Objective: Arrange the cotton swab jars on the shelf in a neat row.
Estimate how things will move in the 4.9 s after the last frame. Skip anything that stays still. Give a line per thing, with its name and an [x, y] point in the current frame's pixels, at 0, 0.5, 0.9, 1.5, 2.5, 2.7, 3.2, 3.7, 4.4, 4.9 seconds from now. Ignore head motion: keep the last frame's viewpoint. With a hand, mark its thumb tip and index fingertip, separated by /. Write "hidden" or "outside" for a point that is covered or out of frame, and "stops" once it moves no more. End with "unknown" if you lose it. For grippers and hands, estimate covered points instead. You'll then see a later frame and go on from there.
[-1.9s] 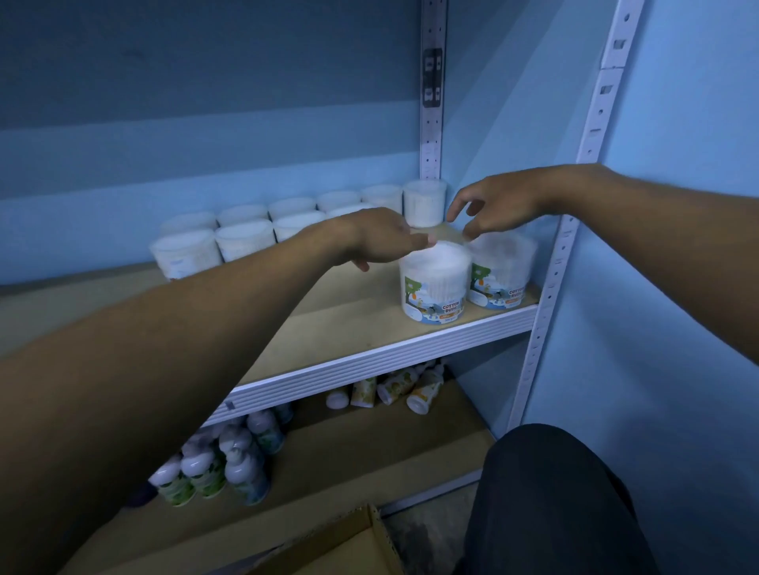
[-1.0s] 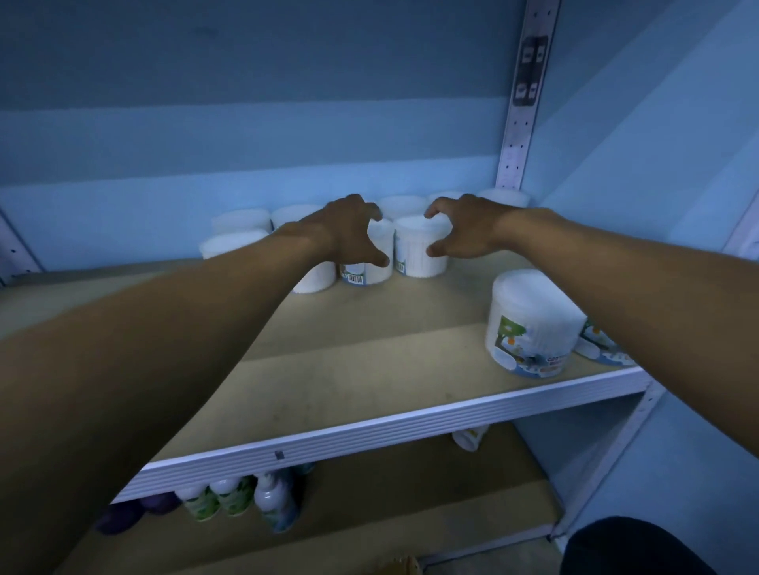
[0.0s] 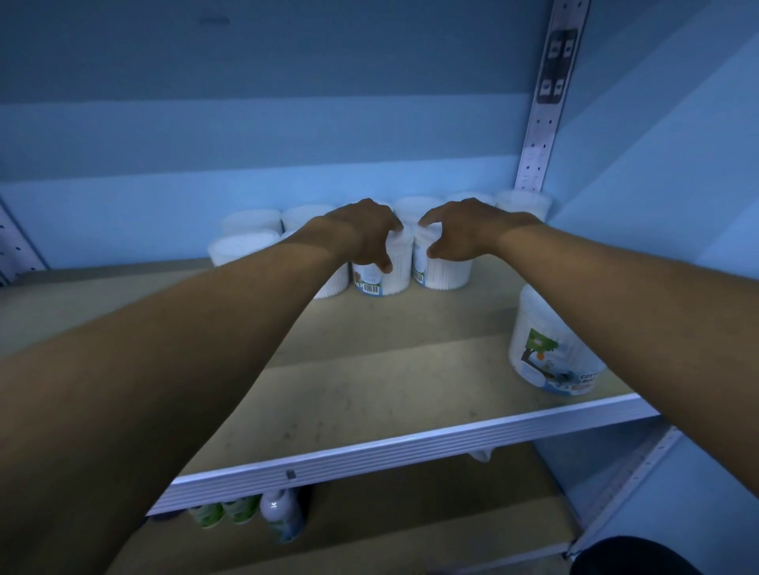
clear cotton bud jar: [382, 262] [380, 295] [372, 324] [376, 330] [378, 357] [377, 359] [378, 364] [377, 365] [382, 369] [384, 365]
clear cotton bud jar: [442, 257] [447, 288] [446, 319] [454, 334] [468, 358] [472, 360] [471, 362] [471, 364] [480, 374] [480, 370]
left hand: [392, 266]/[398, 222] [396, 293]/[399, 239] [394, 323]/[391, 263] [405, 335]/[385, 280] [403, 360]/[380, 285] [413, 363]/[378, 269] [418, 355]/[388, 295] [415, 348]/[405, 291] [427, 363]/[406, 294] [438, 363]/[396, 293]
right hand: [429, 248]/[420, 218] [423, 274]/[420, 240] [421, 297]/[417, 261] [429, 311]/[423, 274] [460, 341]/[435, 266] [448, 330]/[437, 264] [453, 339]/[435, 298] [445, 342]/[434, 304] [447, 352]/[440, 317] [458, 354]/[444, 319]

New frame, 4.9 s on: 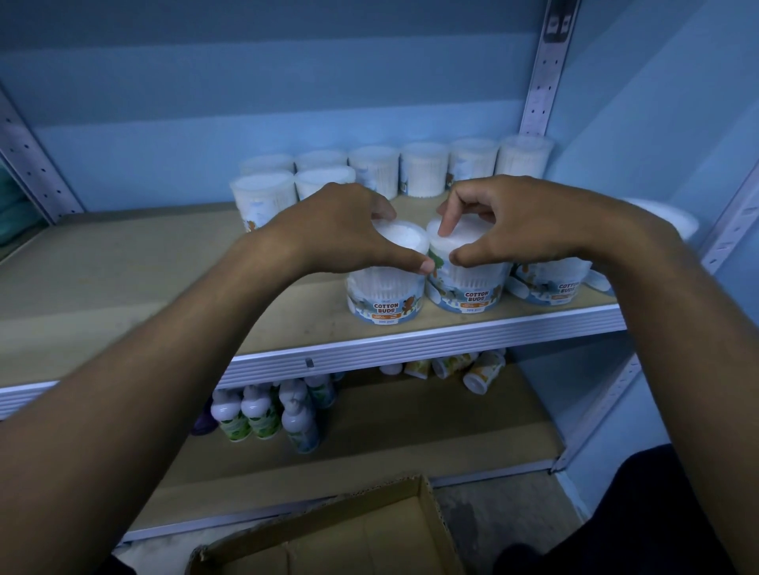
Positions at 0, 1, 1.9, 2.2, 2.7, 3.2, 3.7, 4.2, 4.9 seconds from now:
clear cotton bud jar: [466, 267] [428, 271] stops
clear cotton bud jar: [263, 199] [263, 199] [263, 199] [268, 210] [260, 216] [224, 243] [196, 280] [192, 299] [194, 292]
clear cotton bud jar: [324, 181] [324, 181] [324, 181] [319, 205] [316, 210] [291, 236] [276, 269] [269, 297] [277, 292]
left hand: [431, 262]/[398, 215] [362, 221]/[349, 212] [281, 209]/[263, 169] [289, 200]/[280, 202] [275, 197]/[276, 171] [248, 229]/[248, 196] [231, 262]/[226, 224] [221, 286]/[217, 237] [205, 276]/[202, 228]
right hand: [450, 259]/[439, 231] [430, 218]/[421, 200] [299, 192]/[303, 154] [304, 199]/[298, 167] [311, 198]/[291, 173] [270, 224]/[259, 197] [248, 258]/[242, 230] [220, 289]/[245, 261] [239, 290]/[259, 254]

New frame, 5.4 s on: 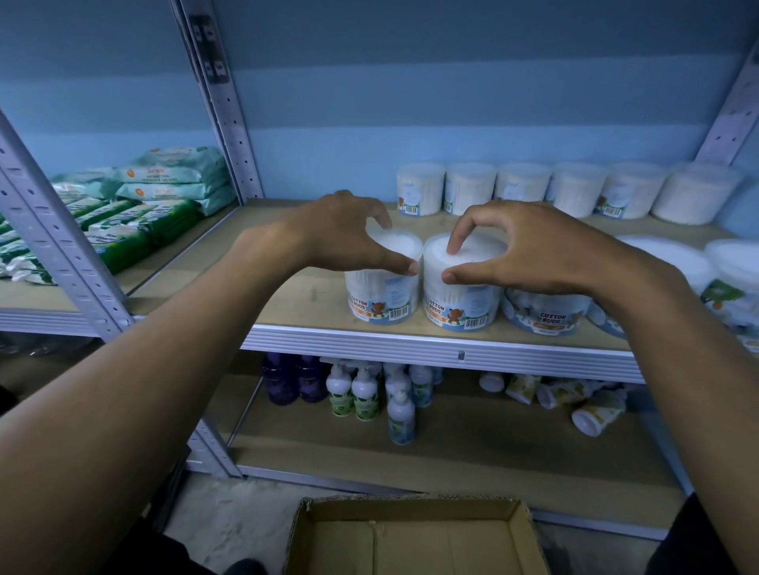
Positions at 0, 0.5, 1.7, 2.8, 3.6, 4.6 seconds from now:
left hand: [419, 261]/[394, 224] [418, 268]/[415, 232] [416, 263]/[408, 234] [422, 199]/[409, 181] [440, 173]/[428, 148] [438, 192]/[433, 170]
right hand: [445, 272]/[452, 248] [447, 280]/[452, 256] [454, 280]/[458, 258] [482, 196]/[483, 187] [456, 176]/[454, 147] [453, 188]/[445, 165]

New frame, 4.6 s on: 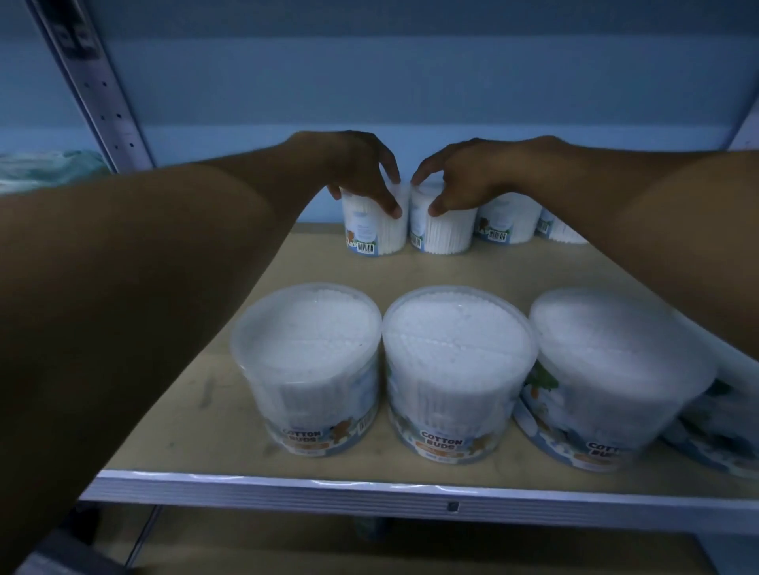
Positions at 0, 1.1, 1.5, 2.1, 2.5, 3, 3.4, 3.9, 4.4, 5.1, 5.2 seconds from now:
clear cotton bud jar: [376, 221] [323, 258] [325, 257] [338, 256] [339, 254] [343, 257] stops
clear cotton bud jar: [442, 221] [431, 253] stops
left hand: [403, 214]/[397, 183] [377, 231]/[352, 188] [373, 239]/[357, 193] [383, 244]/[351, 219] [370, 251]/[356, 205] [382, 250]/[344, 220] [384, 243]/[353, 201] [380, 245]/[353, 207] [384, 235]/[354, 187] [387, 237]/[360, 215] [384, 229]/[358, 212]
right hand: [424, 208]/[412, 176] [401, 241]/[385, 185] [393, 238]/[397, 194] [432, 257]/[393, 202] [407, 239]/[412, 198] [428, 251]/[410, 221] [410, 240]/[420, 203] [426, 248]/[425, 213] [414, 234]/[419, 196] [412, 244]/[414, 214] [410, 243]/[413, 215]

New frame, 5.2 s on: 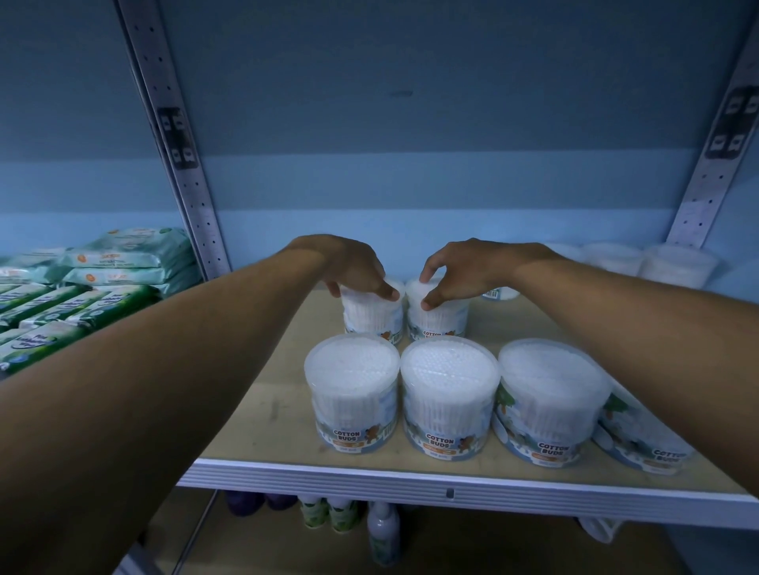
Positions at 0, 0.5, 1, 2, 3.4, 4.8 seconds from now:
clear cotton bud jar: [438, 311] [436, 314] [433, 316] [434, 318] [451, 325] [451, 325]
clear cotton bud jar: [500, 292] [500, 292] [500, 292] [500, 292] [500, 292] [509, 271]
clear cotton bud jar: [562, 251] [562, 251] [562, 251] [562, 251] hidden [557, 273]
left hand: [400, 292]/[380, 278] [391, 305]/[376, 286] [388, 313]/[372, 292] [387, 318]/[369, 296] [466, 292]/[456, 268] [524, 270]/[510, 240]
right hand: [419, 303]/[421, 282] [418, 304]/[420, 295] [416, 316]/[414, 298] [442, 314]/[412, 306] [542, 283]/[506, 276] [535, 271]/[532, 239]

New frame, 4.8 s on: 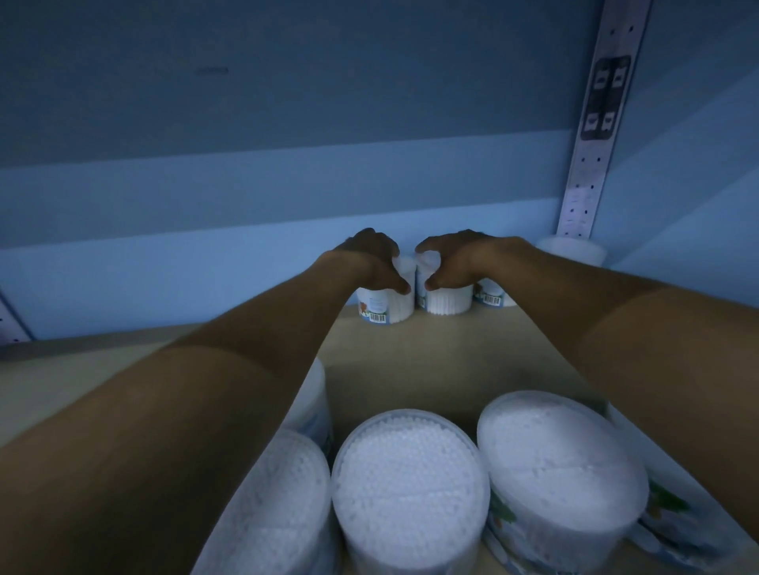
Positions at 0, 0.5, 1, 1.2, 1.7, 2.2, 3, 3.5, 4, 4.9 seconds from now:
clear cotton bud jar: [387, 294] [389, 306] [403, 356] [404, 368] [401, 370] [398, 374] [395, 374] [398, 376] [396, 375] [389, 372]
clear cotton bud jar: [445, 287] [454, 296] [485, 338] [493, 352] [497, 357] [493, 358] [492, 359] [491, 359] [490, 362] [483, 358]
left hand: [411, 286]/[395, 249] [415, 293]/[399, 255] [413, 348]/[396, 302] [418, 364]/[394, 313] [429, 355]/[401, 295] [430, 364]/[395, 312] [422, 365]/[411, 297] [436, 361]/[390, 318] [421, 370]/[416, 318] [405, 364]/[408, 310]
right hand: [424, 284]/[420, 245] [435, 287]/[420, 251] [452, 325]/[435, 287] [461, 341]/[440, 301] [450, 333]/[436, 285] [461, 344]/[441, 311] [452, 348]/[447, 307] [478, 353]/[442, 318] [460, 353]/[439, 308] [458, 348]/[443, 309]

